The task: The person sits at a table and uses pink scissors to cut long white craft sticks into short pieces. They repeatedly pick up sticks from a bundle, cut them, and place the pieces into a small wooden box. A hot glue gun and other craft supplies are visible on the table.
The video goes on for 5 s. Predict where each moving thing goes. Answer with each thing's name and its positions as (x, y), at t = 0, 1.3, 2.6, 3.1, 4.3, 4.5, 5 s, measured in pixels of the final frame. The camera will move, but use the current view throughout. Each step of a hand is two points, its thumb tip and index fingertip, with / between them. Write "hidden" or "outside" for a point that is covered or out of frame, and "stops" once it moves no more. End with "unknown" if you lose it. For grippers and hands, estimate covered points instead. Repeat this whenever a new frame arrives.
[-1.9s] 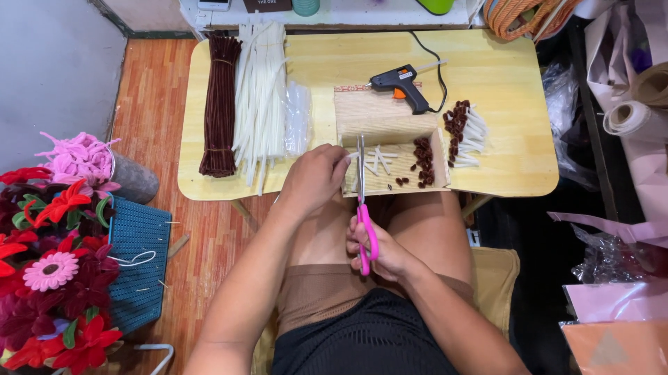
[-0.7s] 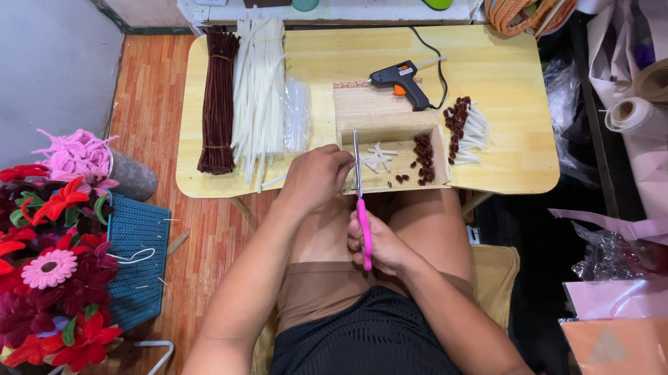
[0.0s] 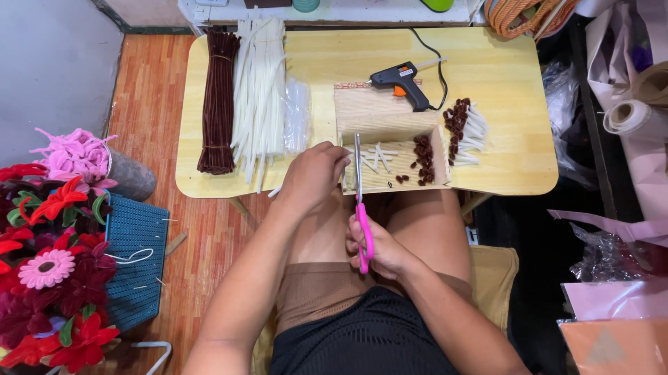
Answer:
pink scissors: (360, 206) (360, 206) (355, 210) (360, 209) (445, 191) stops
white pipe cleaner: (318, 169) (350, 160) (351, 170) (353, 169) hidden hidden hidden
left hand: (345, 159)/(347, 158) (349, 165)/(347, 174) (340, 167)/(342, 180) (349, 168)/(350, 180) (386, 165)/(395, 157) (394, 172)/(401, 171) (367, 180)/(380, 154)
right hand: (352, 220)/(353, 232) (350, 218)/(351, 230) (347, 229)/(350, 237) (349, 223)/(352, 233) (437, 201)/(421, 201) (437, 196)/(416, 192) (432, 198)/(411, 188)

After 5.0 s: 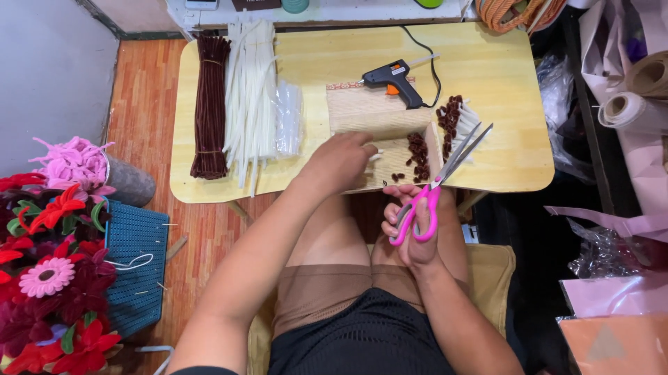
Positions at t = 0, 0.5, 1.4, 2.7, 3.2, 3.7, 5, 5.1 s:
pink scissors: (433, 187) (404, 195) (372, 178) (359, 196) (360, 206) (357, 202) stops
white pipe cleaner: hidden hidden (316, 128) (294, 178) (296, 180) (303, 177) stops
left hand: (360, 180)/(373, 154) (250, 130)/(248, 122) (294, 136)/(305, 129) (347, 158)/(349, 160) (345, 165)/(344, 154) (343, 162)/(346, 159) stops
right hand: (424, 197)/(403, 188) (393, 209)/(378, 201) (362, 196)/(359, 203) (346, 212)/(350, 226) (347, 224)/(353, 232) (345, 218)/(349, 227) (346, 214)/(349, 222) (345, 214)/(346, 222)

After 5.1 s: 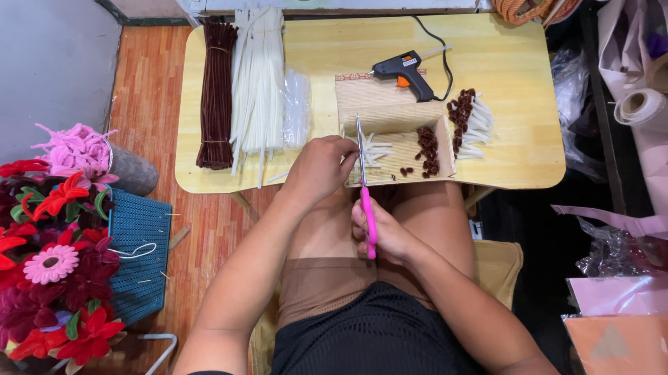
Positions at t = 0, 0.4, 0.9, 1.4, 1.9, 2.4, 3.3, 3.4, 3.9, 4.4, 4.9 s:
white pipe cleaner: (313, 167) (313, 168) (315, 167) (317, 162) (344, 155) (346, 152) (350, 146) (350, 150) (348, 148) (357, 151) (359, 150)
left hand: (353, 155)/(356, 154) (352, 154)/(355, 154) (352, 156)/(356, 157) (351, 157)/(351, 147) (352, 154)/(354, 154) (351, 153)/(353, 152) (350, 153)/(350, 142) (350, 159)/(349, 147) (344, 152)/(349, 145) (354, 158)/(355, 157) (355, 155)/(355, 155)

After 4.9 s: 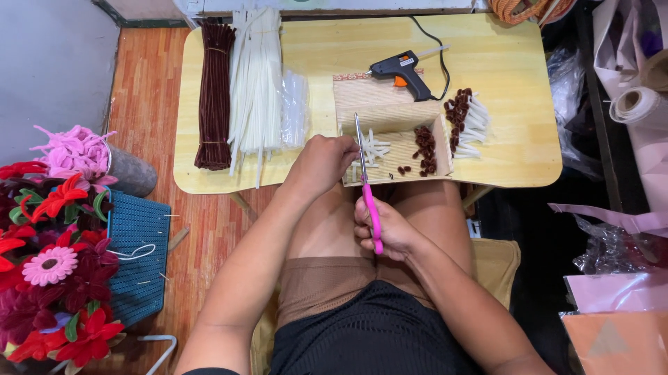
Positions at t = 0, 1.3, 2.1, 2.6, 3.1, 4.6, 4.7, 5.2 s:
pink scissors: (366, 186) (406, 182) (395, 185) (381, 195) (379, 195) (367, 201) stops
white pipe cleaner: hidden hidden (297, 111) (339, 160) (346, 161) (323, 167) (314, 171) (318, 168)
left hand: (353, 154)/(353, 154) (330, 129)/(336, 121) (279, 138)/(282, 126) (333, 165)/(344, 155) (369, 159)/(372, 156) (349, 156)/(351, 155) stops
right hand: (355, 200)/(360, 214) (404, 190)/(386, 194) (389, 206)/(376, 199) (369, 218)/(363, 213) (369, 216)/(364, 213) (362, 220)/(355, 219) (359, 220)/(354, 221) (357, 216)/(353, 218)

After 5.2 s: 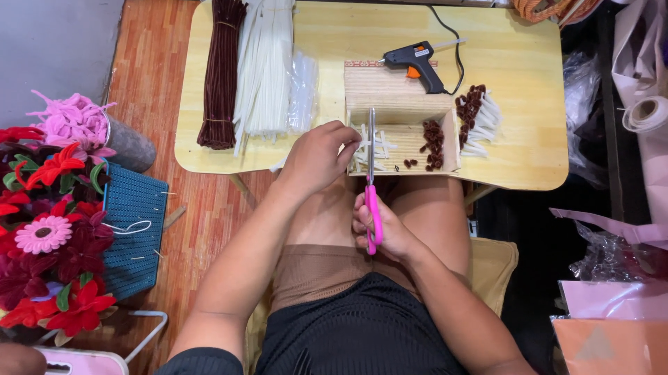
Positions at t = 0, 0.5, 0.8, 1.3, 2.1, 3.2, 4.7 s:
pink scissors: (371, 187) (368, 189) (372, 187) (382, 183) (369, 187) (379, 183) (395, 181)
white pipe cleaner: (324, 153) (318, 151) (327, 151) (351, 139) (353, 148) (353, 135) hidden
left hand: (355, 145)/(356, 142) (359, 151)/(359, 150) (355, 142)/(359, 140) (350, 143)/(354, 139) (360, 151)/(361, 149) (346, 139)/(352, 133) (366, 124)/(360, 109)
right hand: (359, 205)/(354, 207) (358, 204)/(358, 213) (364, 201)/(359, 211) (369, 197)/(369, 205) (358, 201)/(359, 212) (364, 198)/(366, 205) (388, 192)/(379, 197)

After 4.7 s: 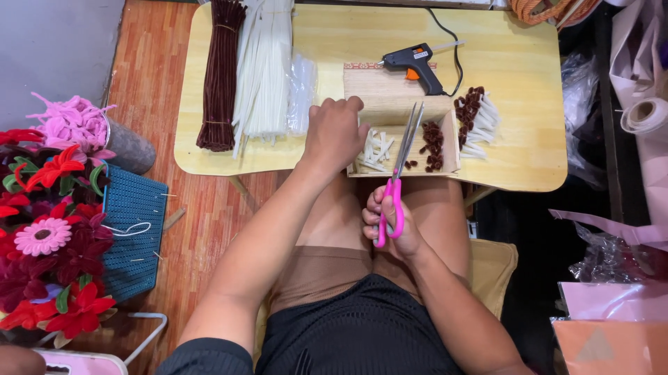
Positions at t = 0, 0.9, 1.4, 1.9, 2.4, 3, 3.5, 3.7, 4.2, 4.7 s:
pink scissors: (394, 182) (334, 171) (288, 138) (334, 166) (358, 189) (367, 188) (366, 182) (369, 183) (374, 181) (366, 184)
white pipe cleaner: hidden hidden (235, 129) (279, 133) (334, 146) (309, 158) (304, 152) (304, 151) (313, 142) (319, 146)
left hand: (365, 126)/(358, 111) (249, 112)/(242, 99) (234, 127)/(238, 121) (255, 155)/(259, 149) (342, 149)/(348, 134) (359, 146)/(362, 144) (359, 144)/(359, 146) (355, 138)/(360, 136) (351, 137)/(358, 131) (356, 139)/(361, 136)
right hand: (387, 194)/(378, 199) (322, 192)/(325, 200) (275, 146)/(280, 160) (318, 182)/(324, 190) (341, 207)/(346, 213) (353, 203)/(354, 210) (355, 194)/(356, 208) (356, 195)/(358, 208) (361, 195)/(361, 204) (351, 199)/(355, 208)

